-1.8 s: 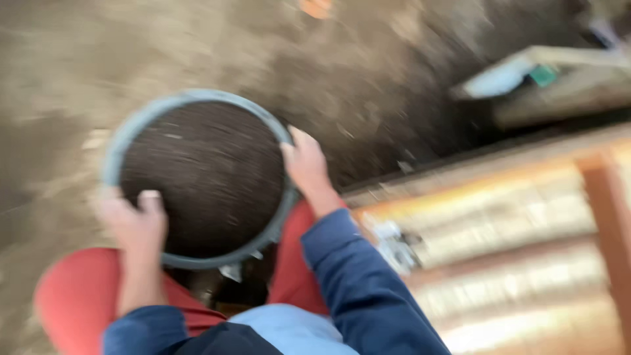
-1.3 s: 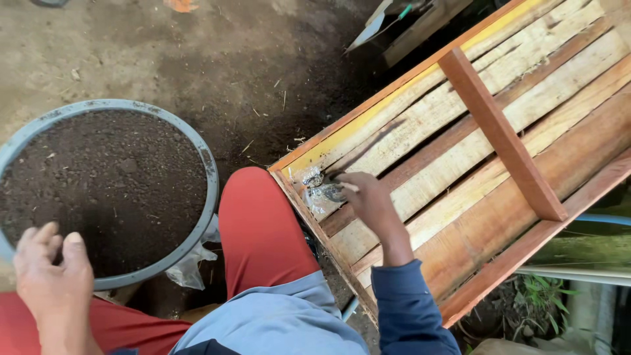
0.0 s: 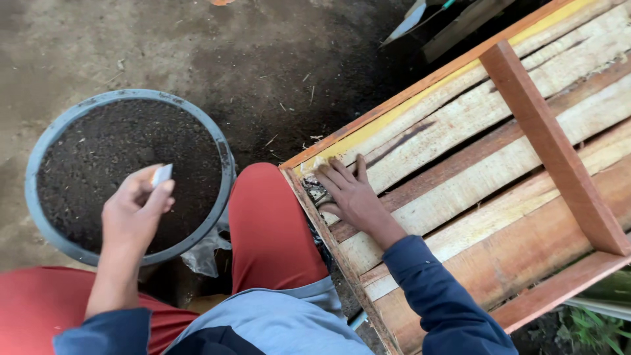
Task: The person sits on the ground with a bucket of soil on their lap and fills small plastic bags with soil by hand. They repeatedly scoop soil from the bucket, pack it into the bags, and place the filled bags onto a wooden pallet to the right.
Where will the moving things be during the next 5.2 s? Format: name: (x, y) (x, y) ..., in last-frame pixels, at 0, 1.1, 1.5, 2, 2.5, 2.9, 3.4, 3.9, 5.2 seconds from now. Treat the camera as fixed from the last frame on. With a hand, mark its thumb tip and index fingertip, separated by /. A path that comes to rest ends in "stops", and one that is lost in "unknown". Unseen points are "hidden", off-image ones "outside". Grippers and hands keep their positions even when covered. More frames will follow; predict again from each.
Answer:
gray-handled scissors: hidden (339, 180) (159, 174) (172, 192) (167, 191) (90, 131) (95, 143) stops
bundle of small plastic bags: (163, 176) (145, 221) (138, 217) (135, 221) (156, 242) stops
small clear plastic bag: hidden hidden (151, 164) (137, 180) (145, 184) (78, 201) (99, 201) (140, 195) (143, 204)
small clear plastic bag: hidden hidden (154, 198) (150, 234) stops
orange rubber band: hidden (124, 225) hidden hidden hidden (105, 248) (105, 248) hidden hidden
left hand: (168, 185)/(157, 169) (142, 237)/(129, 215) (138, 231)/(119, 210) (131, 235)/(105, 212) (127, 188)/(117, 191) (40, 204)/(36, 200) (65, 196)/(66, 188) (122, 189)/(116, 180) (115, 200)/(123, 204)
right hand: (316, 211)/(315, 173) (327, 165)/(334, 160) (150, 173)/(152, 159) (176, 184)/(169, 169) (168, 189)/(166, 179) (89, 127)/(80, 117) (152, 171)/(142, 150) (120, 184)/(116, 168) (134, 205)/(136, 203)

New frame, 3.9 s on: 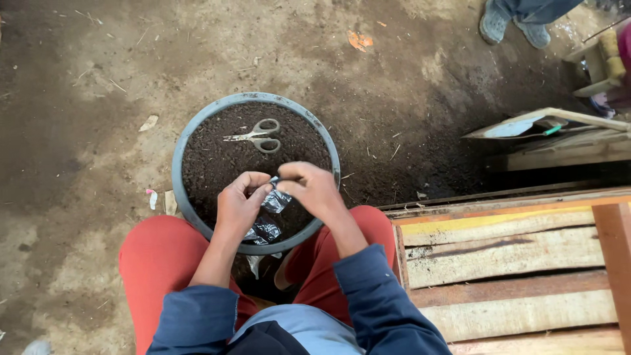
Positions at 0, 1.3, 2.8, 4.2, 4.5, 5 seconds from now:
small clear plastic bag: (276, 196) (283, 208) (281, 190) (286, 194) (288, 196) (295, 197)
left hand: (271, 187)/(268, 177) (278, 200)/(278, 204) (280, 193)/(285, 186) (299, 205)/(295, 192) (303, 205)/(299, 190) (295, 210)/(293, 185)
right hand: (278, 186)/(279, 171) (284, 209)/(286, 208) (291, 184)/(282, 184) (309, 136)/(303, 152) (293, 147)/(294, 170) (297, 207)/(296, 192)

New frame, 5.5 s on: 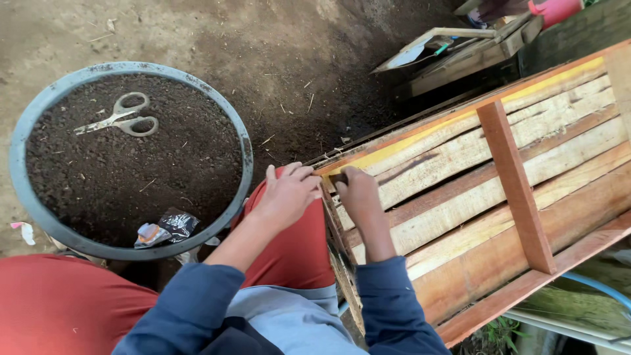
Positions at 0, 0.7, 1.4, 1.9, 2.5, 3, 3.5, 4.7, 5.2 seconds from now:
small clear plastic bag: (178, 225) (181, 224) (180, 203) (158, 201) (182, 190) (171, 185) (160, 177) (211, 170) (343, 179)
left hand: (316, 195)/(318, 185) (174, 217)/(164, 217) (166, 188)/(168, 195) (147, 194)/(157, 198) (177, 193)/(182, 187) (160, 185)/(171, 169) (181, 188)/(174, 173) (188, 190)/(171, 164) (324, 197)/(326, 188)
right hand: (335, 187)/(338, 181) (329, 171)/(333, 170) (179, 192)/(177, 187) (170, 197)/(166, 139) (173, 129)/(163, 138) (192, 190)/(185, 186) (177, 182)/(169, 151) (211, 179)/(208, 161) (342, 184)/(346, 180)

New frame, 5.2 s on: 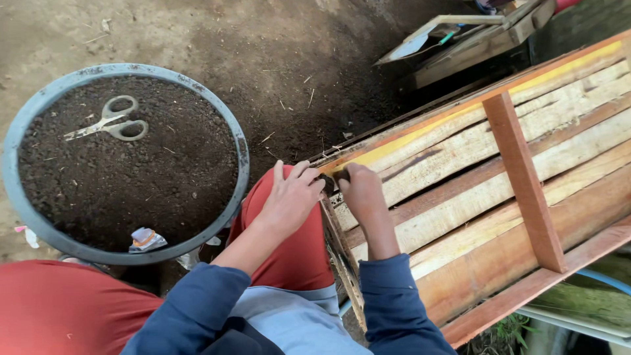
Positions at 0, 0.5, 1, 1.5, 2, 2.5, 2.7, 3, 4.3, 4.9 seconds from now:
bundle of small plastic bags: (147, 240) (147, 240) (145, 234) (155, 199) (186, 172) (186, 178) (195, 174) (259, 163) (258, 204) (145, 189)
orange rubber band: (145, 242) (145, 242) (147, 222) (148, 200) (165, 224) (208, 248) (222, 256) (233, 208) hidden hidden
left hand: (320, 196)/(322, 186) (277, 192)/(278, 186) (144, 231)/(128, 228) (153, 202)/(149, 189) (162, 220)/(166, 214) (208, 262)/(200, 260) (221, 251)/(216, 252) (223, 202)/(226, 200) (248, 196)/(239, 173) (123, 177)/(131, 190)
right hand: (340, 181)/(344, 177) (334, 170)/(340, 173) (177, 192)/(165, 184) (165, 192)/(163, 190) (201, 167)/(201, 163) (201, 167)/(202, 167) (209, 167)/(212, 165) (277, 159)/(281, 154) (260, 194)/(262, 187) (154, 175)/(152, 182)

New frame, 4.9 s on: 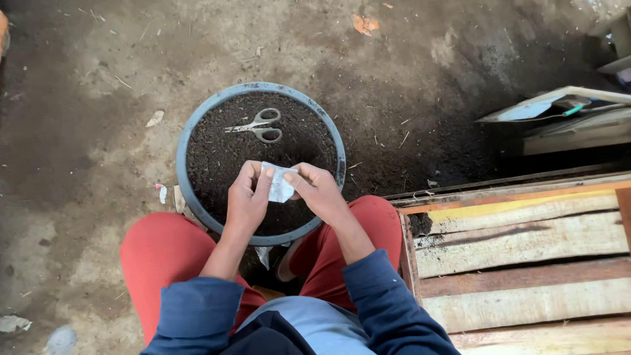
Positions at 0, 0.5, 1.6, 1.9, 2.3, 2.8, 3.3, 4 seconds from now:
bundle of small plastic bags: (279, 182) (283, 177) (198, 169) (254, 184) (273, 187) (271, 195) (266, 202) (266, 202)
left hand: (268, 169)/(268, 180) (276, 167)/(272, 177) (172, 154)/(180, 165) (237, 166)/(236, 168) (263, 163)/(263, 166) (265, 159)/(264, 174) (276, 163)/(274, 168) (270, 160)/(270, 166)
right hand: (287, 173)/(281, 178) (292, 165)/(286, 174) (215, 189)/(216, 172) (266, 169)/(262, 164) (293, 149)/(294, 143) (282, 162)/(281, 157) (285, 158)/(281, 165) (287, 157)/(283, 154)

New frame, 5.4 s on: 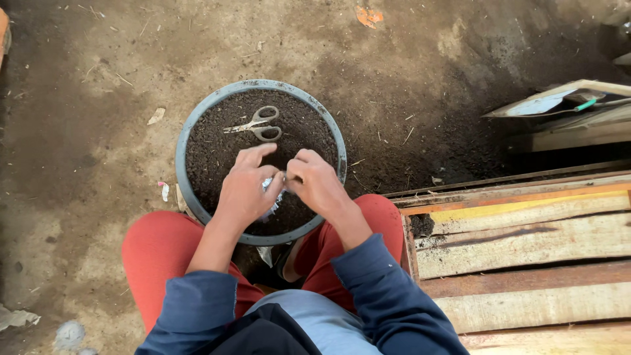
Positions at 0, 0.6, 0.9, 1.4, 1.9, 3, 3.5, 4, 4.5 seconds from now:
small clear plastic bag: (279, 184) (284, 180) (295, 176) (282, 169) (285, 164) (299, 181) (464, 231) (435, 222) (442, 228)
left hand: (279, 174)/(277, 179) (277, 170)/(286, 170) (288, 176)/(294, 174) (285, 174)/(291, 173) (293, 178)/(291, 165) (302, 194)/(300, 174) (419, 235)/(422, 228) (309, 176)/(315, 177) (270, 175)/(262, 168)
right hand: (286, 177)/(290, 178) (293, 149)/(297, 134) (308, 116)/(297, 120) (292, 158)/(284, 156) (308, 170)/(286, 148) (298, 193)/(299, 175) (454, 235)/(460, 228) (435, 212)/(438, 220) (348, 183)/(360, 183)

